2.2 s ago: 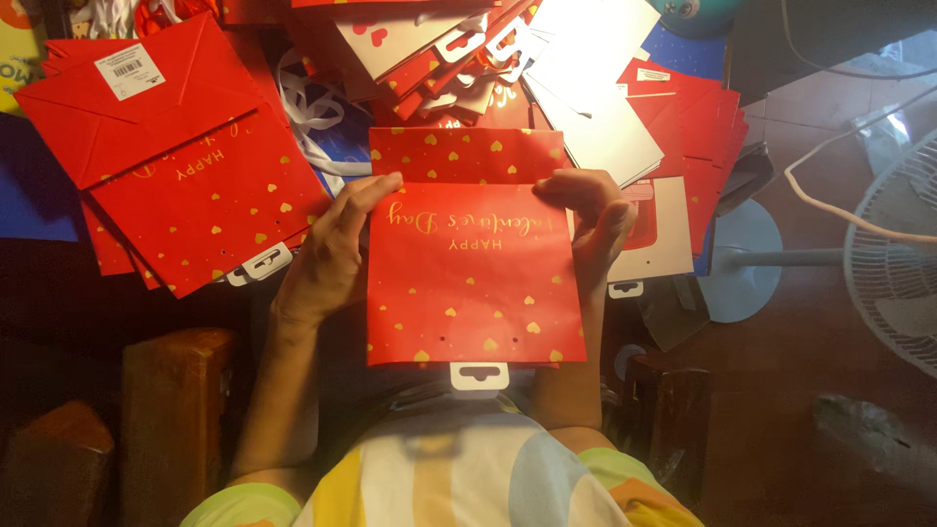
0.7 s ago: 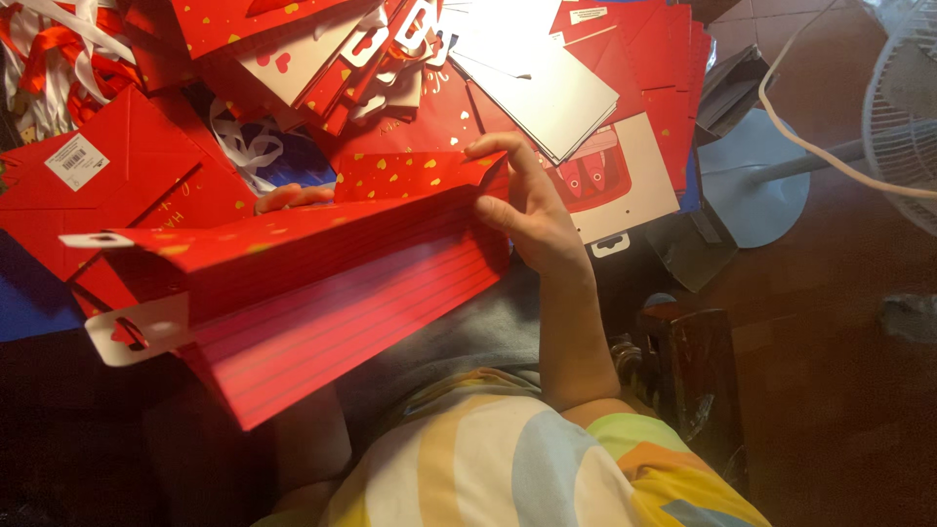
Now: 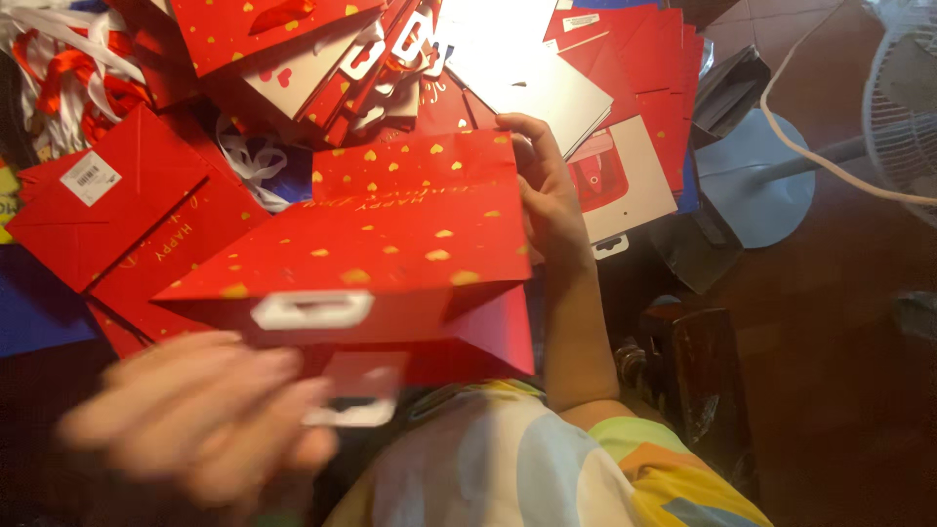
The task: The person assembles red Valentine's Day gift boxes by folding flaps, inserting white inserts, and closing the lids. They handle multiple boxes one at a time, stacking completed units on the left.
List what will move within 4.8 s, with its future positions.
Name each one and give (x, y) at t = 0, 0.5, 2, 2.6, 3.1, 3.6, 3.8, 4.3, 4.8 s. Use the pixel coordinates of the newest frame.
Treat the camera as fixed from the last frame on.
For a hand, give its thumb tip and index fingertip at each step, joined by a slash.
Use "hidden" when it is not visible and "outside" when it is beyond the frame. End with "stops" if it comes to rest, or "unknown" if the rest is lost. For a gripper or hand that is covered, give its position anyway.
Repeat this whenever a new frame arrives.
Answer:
red Valentine's gift bag with gold hearts: (388, 249) (379, 260) (393, 181) (394, 168) (399, 127) (380, 114) (380, 111) (389, 94) (426, 145)
left hand: (311, 376)/(276, 356) (401, 322)/(393, 319) (401, 272)/(397, 224) (401, 236)/(382, 171) (327, 130)/outside (347, 142)/(254, 70) (351, 156)/(268, 100) (350, 142)/(341, 120) (307, 195)/(312, 188)
right hand: (499, 173)/(499, 122) (497, 178)/(500, 141) (499, 250)/(515, 114) (432, 214)/(445, 114) (456, 161)/(452, 149) (459, 159)/(457, 160) (476, 141)/(476, 153) (485, 122)/(502, 82) (530, 126)/(489, 85)

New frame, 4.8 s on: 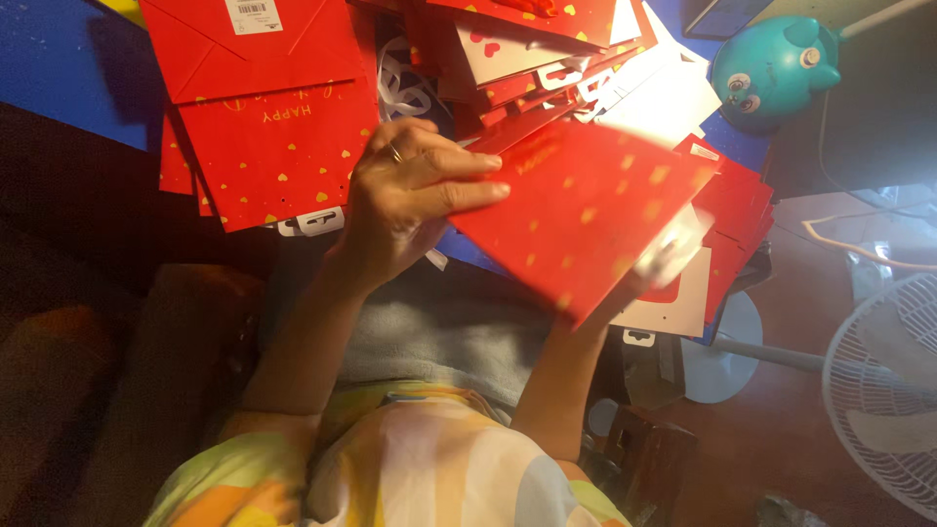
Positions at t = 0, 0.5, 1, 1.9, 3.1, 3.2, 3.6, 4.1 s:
red Valentine's gift bag with gold hearts: (578, 205) (421, 203) (287, 99) (252, 106) stops
white and red gift bag with fish tin picture: (674, 290) (674, 290) (674, 290) (674, 290) (667, 308) (664, 310) (678, 335) (616, 304)
left hand: (472, 188)/(494, 190) (387, 198)/(404, 204) (220, 153)/(233, 112) (457, 192)/(440, 146) (616, 302)/(603, 289) (606, 317)/(595, 300) (631, 312)/(634, 306) (609, 270)/(590, 255)
right hand: (652, 236)/(631, 184) (530, 224)/(554, 159) (386, 129)/(403, 67) (468, 214)/(454, 196) (690, 337)/(729, 338) (678, 341)/(694, 350) (661, 344)/(672, 348) (563, 293)/(569, 289)

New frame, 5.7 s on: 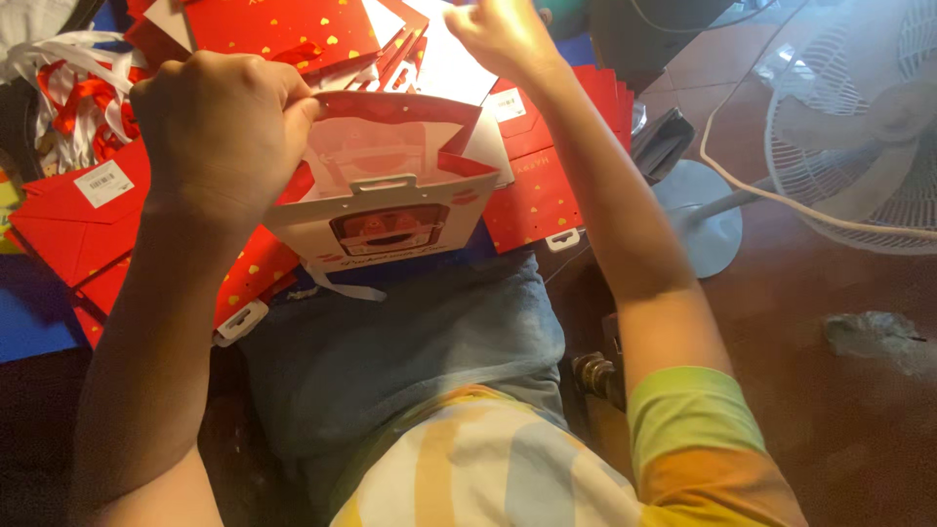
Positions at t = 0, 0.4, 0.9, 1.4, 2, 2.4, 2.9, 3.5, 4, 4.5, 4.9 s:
white and red gift bag with fish tin picture: (392, 190) (388, 188) (416, 197) (381, 191) (381, 191) (381, 191) (381, 191) (371, 193) (397, 216) (419, 228) (428, 233)
white cardboard insert: hidden (467, 51) (461, 40) (466, 15) (449, 38) (454, 45) (440, 57) (383, 143) (405, 252) hidden hidden
left hand: (318, 102)/(296, 93) (327, 100)/(313, 69) (380, 115)/(416, 93) (367, 31)/outside (357, 31)/(359, 22) (346, 44)/(347, 27) (344, 138)/(330, 117) (239, 176)/(244, 150) (282, 255)/(278, 204) (307, 294)/(303, 228) (298, 294)/(296, 233)
right hand: (448, 29)/(479, 20) (427, 95)/(488, 21) (445, 87)/(478, 26) (524, 35)/(529, 5) (513, 49)/(515, 40) (511, 47)/(516, 37) (504, 42)/(526, 39) (462, 110)/(463, 110) (458, 198)/(458, 200) (453, 226)/(460, 224) (456, 235)/(468, 230)

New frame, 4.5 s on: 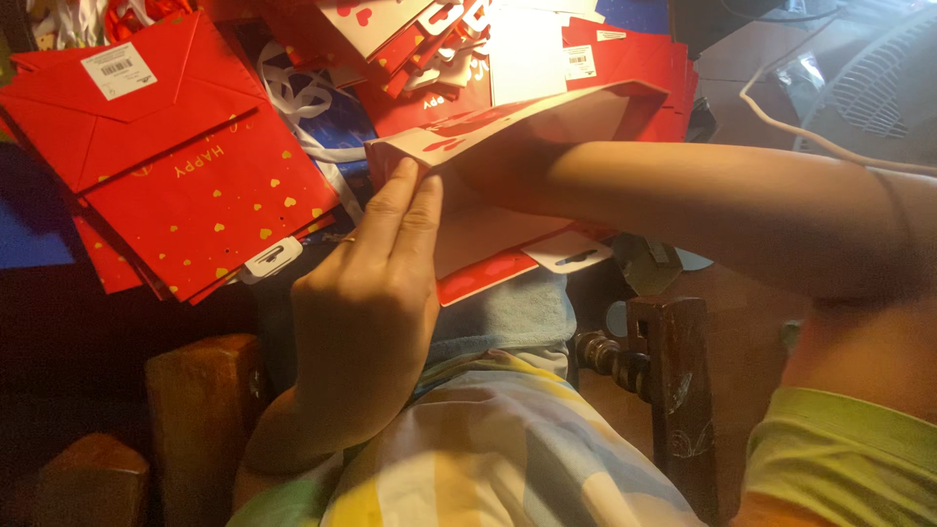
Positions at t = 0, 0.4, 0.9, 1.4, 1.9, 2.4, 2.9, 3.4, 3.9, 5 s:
white and red gift bag with fish tin picture: (498, 190) (504, 197) (507, 199) (503, 187) (515, 143) (480, 142) (467, 142) (454, 135) (454, 134) (459, 212)
white cardboard insert: hidden hidden hidden hidden (502, 160) (473, 152) (461, 139) hidden hidden hidden
left hand: (409, 251)/(424, 178) (406, 250)/(418, 183) (403, 244)/(413, 180) (411, 198)/(405, 142) (382, 184)/(296, 56) (370, 197)/(373, 148) (380, 203)/(369, 157) (329, 187)/(358, 147) (401, 162)/(372, 157) (331, 181)/(382, 179)
right hand: (508, 191)/(513, 190) (510, 201)/(520, 197) (511, 217)/(525, 210) (495, 197)/(490, 178) (734, 190)/(720, 69) (608, 144)/(578, 74) (558, 165)/(591, 125) (538, 153)/(573, 124) (508, 158)/(534, 135) (593, 159)/(525, 154)

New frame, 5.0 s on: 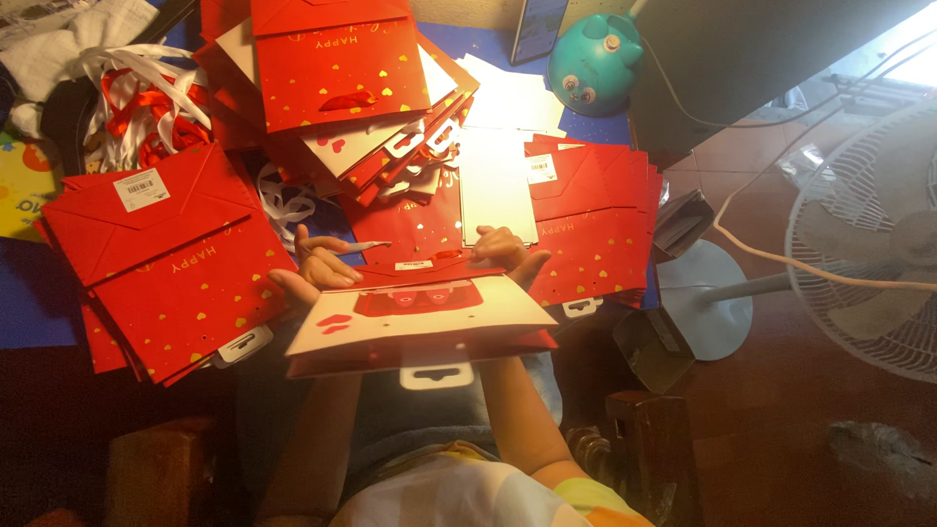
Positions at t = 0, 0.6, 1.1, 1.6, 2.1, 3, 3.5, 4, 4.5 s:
white and red gift bag with fish tin picture: (417, 310) (417, 302) (223, 313) (130, 259) stops
red Valentine's gift bag with gold hearts: (589, 222) (589, 222) (589, 222) (589, 222) (589, 222) (586, 226) (614, 252) (527, 295) (417, 252)
left hand: (288, 286)/(344, 281) (303, 252)/(305, 204) (111, 306)/outside (136, 316)/(27, 288) (477, 293)/(484, 255) (546, 291)/(536, 287) (570, 260)/(577, 251) (500, 254)/(483, 260) (314, 221)/(308, 237)
right hand: (543, 263)/(482, 257) (488, 234)/(505, 184) (362, 290)/(363, 209) (306, 245)/(300, 196) (496, 245)/(501, 216) (594, 266)/(602, 248) (603, 284)/(602, 271) (511, 314)/(507, 297) (418, 297)/(426, 290)

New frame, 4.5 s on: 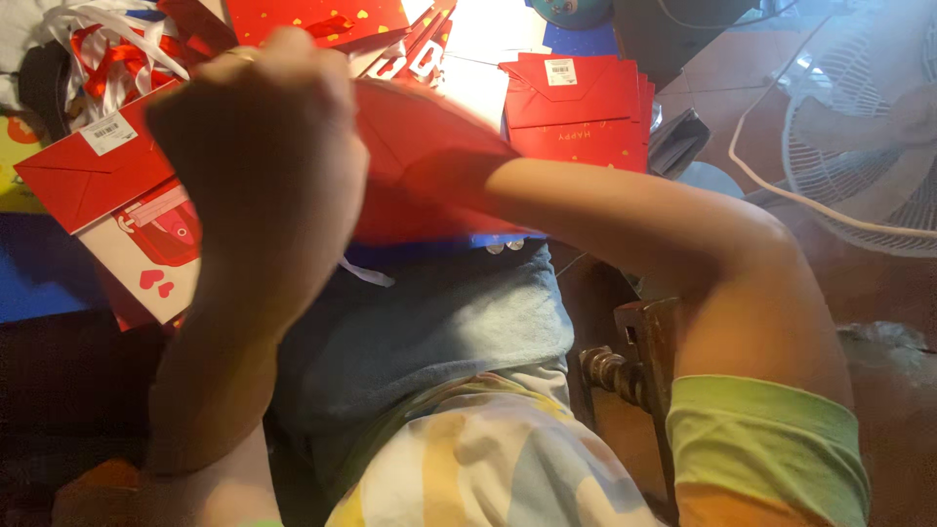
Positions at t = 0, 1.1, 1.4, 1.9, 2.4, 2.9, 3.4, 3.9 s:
red Valentine's gift bag with gold hearts: (417, 164) (372, 151) (378, 148) (376, 152) (384, 153) (391, 146) (390, 168) (401, 174)
white cardboard insert: (483, 98) (483, 98) (483, 98) (476, 95) (499, 52) outside (303, 77) (348, 157)
left hand: (316, 108)/(313, 122) (282, 98)/(262, 81) (319, 108)/(296, 84) (321, 113)/(300, 90) (327, 115)/(303, 91) (340, 130)/(308, 94) (335, 176)/(301, 119) (291, 141)/(294, 94)
right hand: (424, 216)/(430, 210) (509, 100)/(515, 105) (499, 109)/(513, 121) (483, 100)/(494, 109) (529, 59)/(535, 66) (539, 20)/(544, 17) (446, 91)/(429, 90) (432, 145)/(432, 150)

